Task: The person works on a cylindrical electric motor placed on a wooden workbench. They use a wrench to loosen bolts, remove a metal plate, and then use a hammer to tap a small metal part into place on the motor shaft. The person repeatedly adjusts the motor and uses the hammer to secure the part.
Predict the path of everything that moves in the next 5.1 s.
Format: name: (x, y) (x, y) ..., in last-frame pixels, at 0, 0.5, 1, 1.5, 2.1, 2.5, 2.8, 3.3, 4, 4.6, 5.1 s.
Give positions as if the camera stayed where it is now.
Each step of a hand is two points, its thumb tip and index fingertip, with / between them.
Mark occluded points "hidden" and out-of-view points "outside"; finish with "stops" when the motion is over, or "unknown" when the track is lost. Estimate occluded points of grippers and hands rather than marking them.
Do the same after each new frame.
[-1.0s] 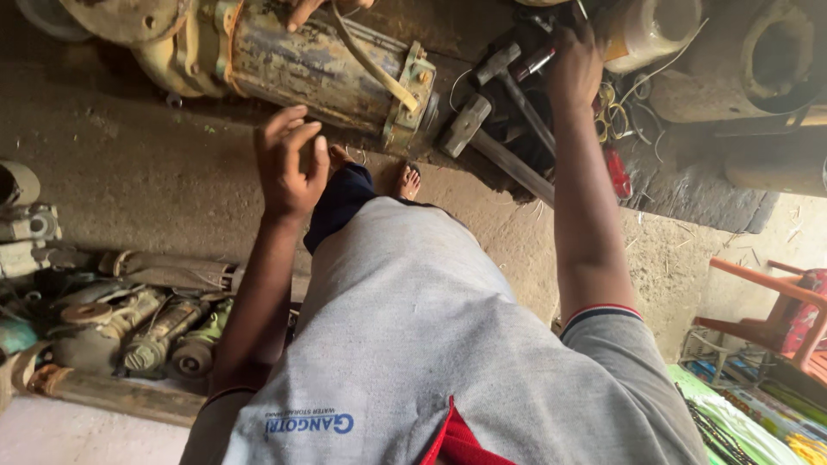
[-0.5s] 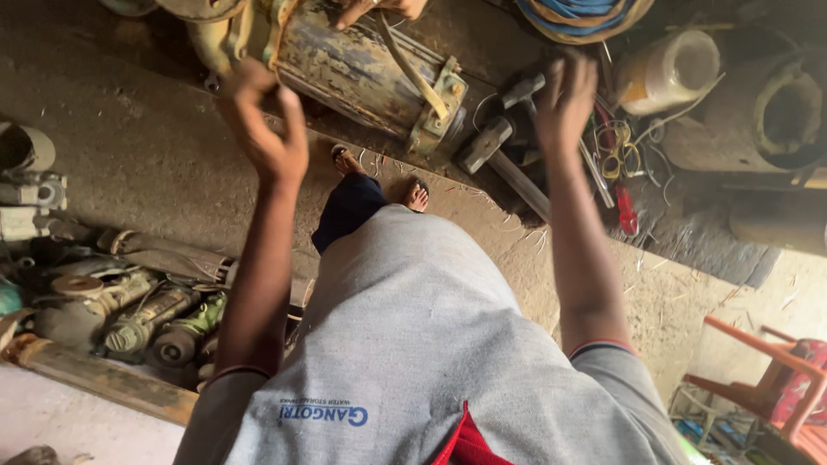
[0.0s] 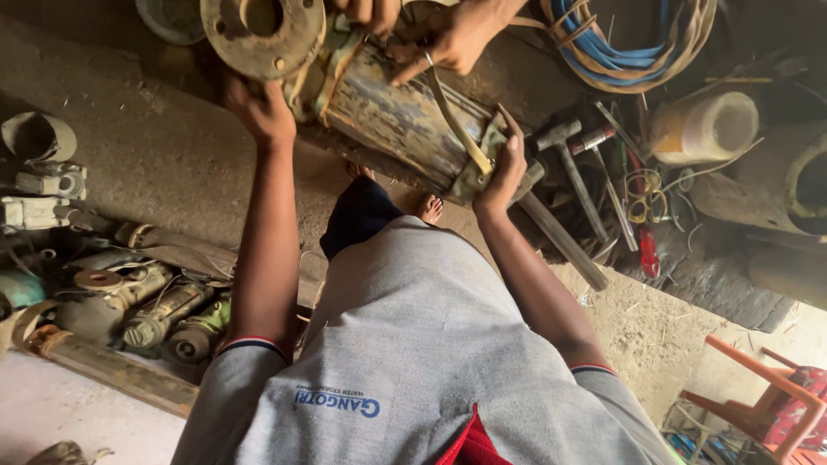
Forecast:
rusty cylindrical electric pump motor: (372, 101) (356, 61) (349, 65) (365, 75) stops
offset ring wrench: hidden hidden hidden (635, 104) (638, 109) (492, 143) (492, 148) (512, 177) (529, 78) (520, 152) (514, 73)
left hand: (265, 70)/(251, 55) (243, 41)/(234, 25) (227, 46)/(214, 26) (349, 96)/(336, 79) (394, 128)/(393, 117) (460, 137)/(469, 108) (486, 109)/(498, 73) (494, 111)/(495, 87) (492, 113)/(495, 82) (471, 103)/(481, 88) (474, 113)/(485, 97)
right hand: (516, 137)/(502, 111) (503, 92)/(486, 68) (594, 128)/(601, 112) (610, 127)/(627, 117) (634, 118)/(646, 109) (488, 164)/(503, 132) (485, 163)/(502, 134) (519, 166)/(513, 139) (526, 70)/(517, 84) (510, 144)/(516, 133) (512, 64)/(514, 75)

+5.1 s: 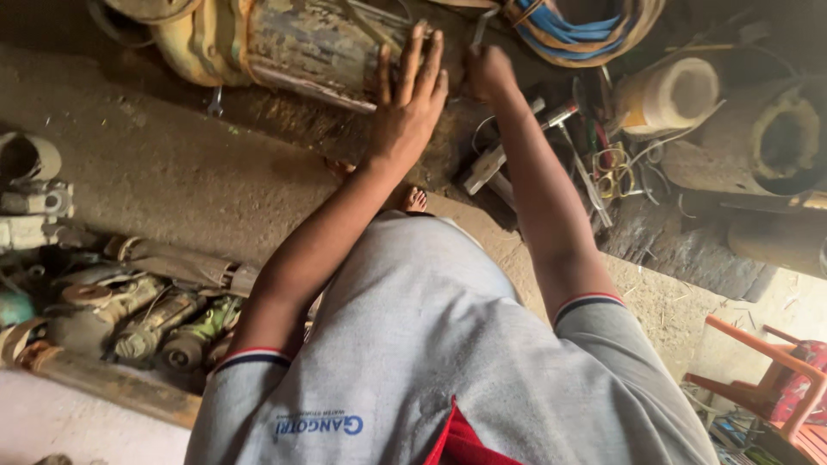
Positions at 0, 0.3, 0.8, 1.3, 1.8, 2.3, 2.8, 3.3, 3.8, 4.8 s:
offset ring wrench: (476, 45) (498, 90) (474, 121) (474, 46) (505, 97) (484, 45) (520, 66) (459, 135) (496, 46) (519, 101)
right hand: (471, 36)/(476, 47) (488, 81)/(488, 78) (462, 109)/(467, 98) (475, 30)/(472, 45) (495, 83)/(494, 84) (487, 30)/(490, 38) (508, 64)/(507, 63) (456, 122)/(457, 115) (492, 24)/(489, 41) (516, 86)/(509, 92)

